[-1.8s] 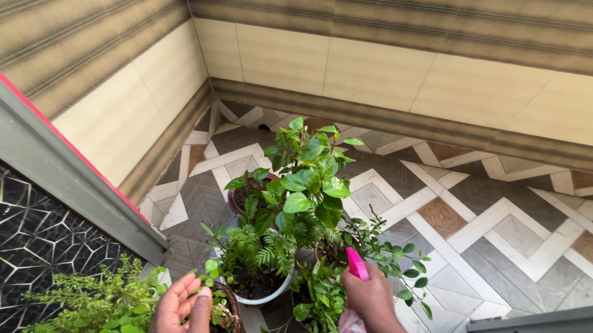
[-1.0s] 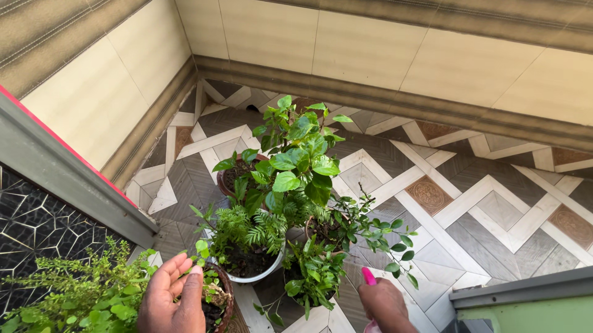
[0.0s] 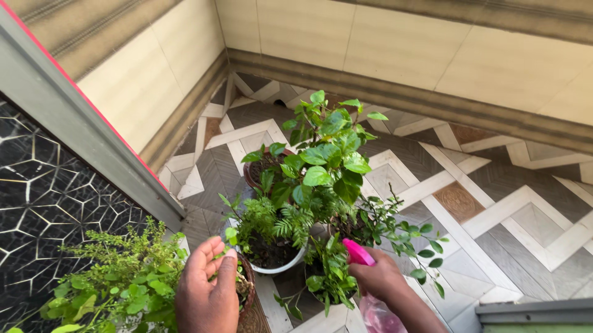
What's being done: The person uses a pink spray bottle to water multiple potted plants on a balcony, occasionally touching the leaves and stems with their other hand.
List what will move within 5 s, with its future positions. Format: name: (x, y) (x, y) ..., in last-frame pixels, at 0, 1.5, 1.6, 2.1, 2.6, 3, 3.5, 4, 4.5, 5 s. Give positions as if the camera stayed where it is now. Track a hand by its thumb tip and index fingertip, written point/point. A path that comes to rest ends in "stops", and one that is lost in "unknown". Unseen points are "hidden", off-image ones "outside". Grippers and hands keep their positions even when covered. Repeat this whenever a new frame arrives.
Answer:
pink spray bottle: (361, 256) (275, 310) (266, 315) (252, 322) (250, 325) (281, 295) (270, 309) (283, 303) (276, 324) (276, 305)
left hand: (232, 254)/(216, 241) outside outside outside (35, 319)/(97, 297) (25, 324)/(81, 300) (35, 316)/(86, 294) (38, 317)/(86, 292) (20, 324)/(72, 292) outside
right hand: (352, 268)/(351, 260) (261, 324)/(254, 305) (260, 328)/(252, 308) (259, 331)/(251, 313) outside/(251, 317) (271, 309)/(264, 294) (262, 323)/(250, 307) (270, 317)/(263, 303) outside/(265, 327) (267, 323)/(265, 306)

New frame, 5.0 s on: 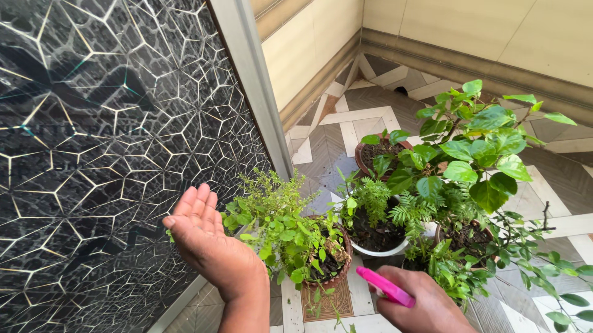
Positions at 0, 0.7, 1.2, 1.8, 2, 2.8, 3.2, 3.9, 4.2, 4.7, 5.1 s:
pink spray bottle: (388, 289) (382, 285) (378, 291) (398, 284) (405, 282) (401, 284) (395, 290) (364, 291) (330, 303) (384, 290) (399, 280)
left hand: (167, 222)/(193, 189) (183, 218)/(207, 189) (189, 219)/(209, 188) (197, 216)/(213, 184) (201, 216)/(213, 183) (203, 220)/(217, 187) (203, 219)/(218, 186) (14, 292)/(84, 200) (144, 275)/(181, 240) (180, 258)/(213, 236) (186, 258)/(216, 238)
right hand: (377, 302)/(374, 285) (374, 291)/(365, 280) (372, 298)/(368, 281) (389, 299)/(380, 274) (398, 295)/(394, 279) (390, 295)/(376, 278) (380, 296)/(368, 282) (362, 302)/(358, 290) (348, 307)/(347, 299) (374, 304)/(369, 286) (390, 292)/(382, 278)

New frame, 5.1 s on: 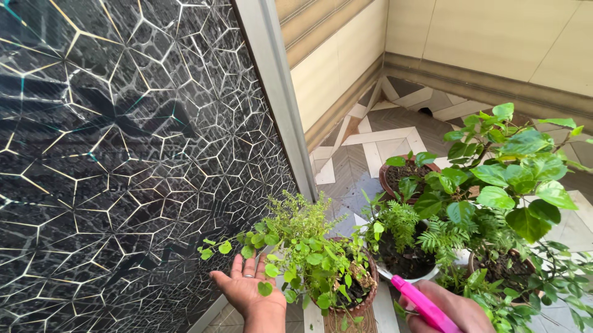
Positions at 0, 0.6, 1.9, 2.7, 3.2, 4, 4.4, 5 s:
pink spray bottle: (427, 308) (425, 323) outside outside (412, 318) (481, 282) (516, 278) (528, 284)
left hand: (212, 274)/(241, 255) (237, 273)/(261, 261) (227, 277)/(269, 266) (229, 280)/(264, 276) (206, 282)/(236, 260) (368, 247)/(362, 234) (367, 239)/(362, 234) (357, 230)/(351, 229)
right hand: (417, 320)/(409, 304) outside/(403, 295) outside/(372, 324) outside (412, 330)/(407, 314) (464, 286)/(469, 261) (502, 282)/(502, 259) (510, 285)/(510, 263)

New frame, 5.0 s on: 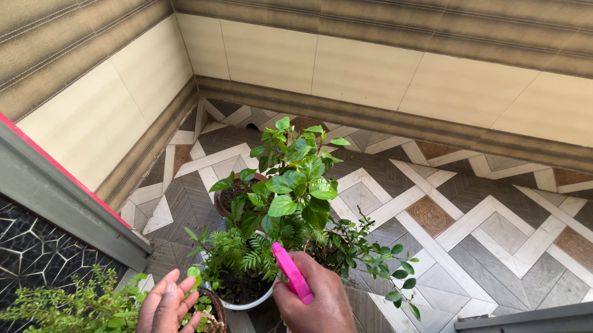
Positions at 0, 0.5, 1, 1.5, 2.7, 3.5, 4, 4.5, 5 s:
pink spray bottle: (294, 275) (289, 275) (288, 277) (286, 281) (294, 294) outside outside (282, 307) (311, 279)
left hand: (168, 279)/(173, 277) (167, 279)/(173, 273) (171, 279)/(175, 274) (178, 281)/(180, 276) (165, 283)/(167, 273) (82, 304)/(120, 270) (81, 306)/(124, 270) (119, 296)/(152, 263) (149, 285)/(177, 267)
right hand: (280, 284)/(282, 261) (269, 283)/(278, 259) (274, 287)/(278, 264) (275, 289)/(276, 266) (288, 308)/(295, 300) outside outside (283, 323)/(285, 314) (304, 295)/(310, 289)

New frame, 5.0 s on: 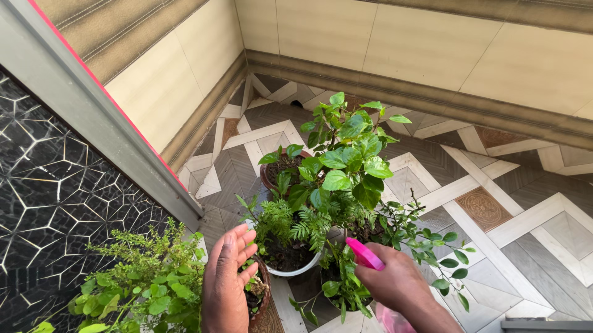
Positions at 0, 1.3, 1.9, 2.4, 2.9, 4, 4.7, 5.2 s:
pink spray bottle: (367, 255) (359, 259) (349, 263) (351, 260) (349, 260) (350, 259) (368, 248) (378, 240)
right hand: (360, 269)/(364, 264) (357, 272)/(359, 265) (344, 276)/(343, 263) (345, 273)/(344, 261) (344, 273)/(345, 262) (343, 271)/(346, 262) (358, 257)/(361, 250) (366, 248)/(371, 240)

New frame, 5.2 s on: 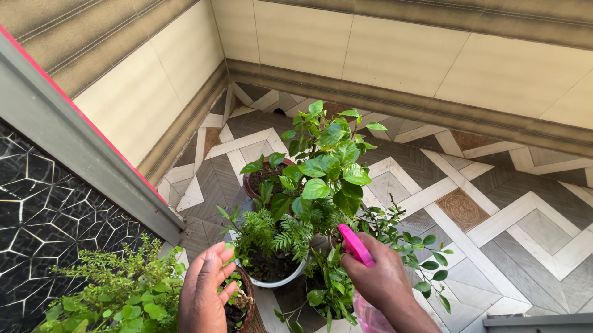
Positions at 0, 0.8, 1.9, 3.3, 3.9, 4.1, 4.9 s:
pink spray bottle: (358, 248) (380, 238) (385, 235) (366, 242) (344, 261) (333, 272) (345, 258)
left hand: (208, 249)/(221, 246) (209, 249)/(221, 246) (214, 250)/(224, 247) (220, 249)/(229, 245) (213, 249)/(224, 245) stops
right hand: (346, 257)/(352, 248) (365, 239)/(369, 234) (370, 238)/(372, 233) (350, 248)/(353, 243) (335, 271)/(337, 258) (331, 286)/(330, 280) (337, 270)/(339, 260)

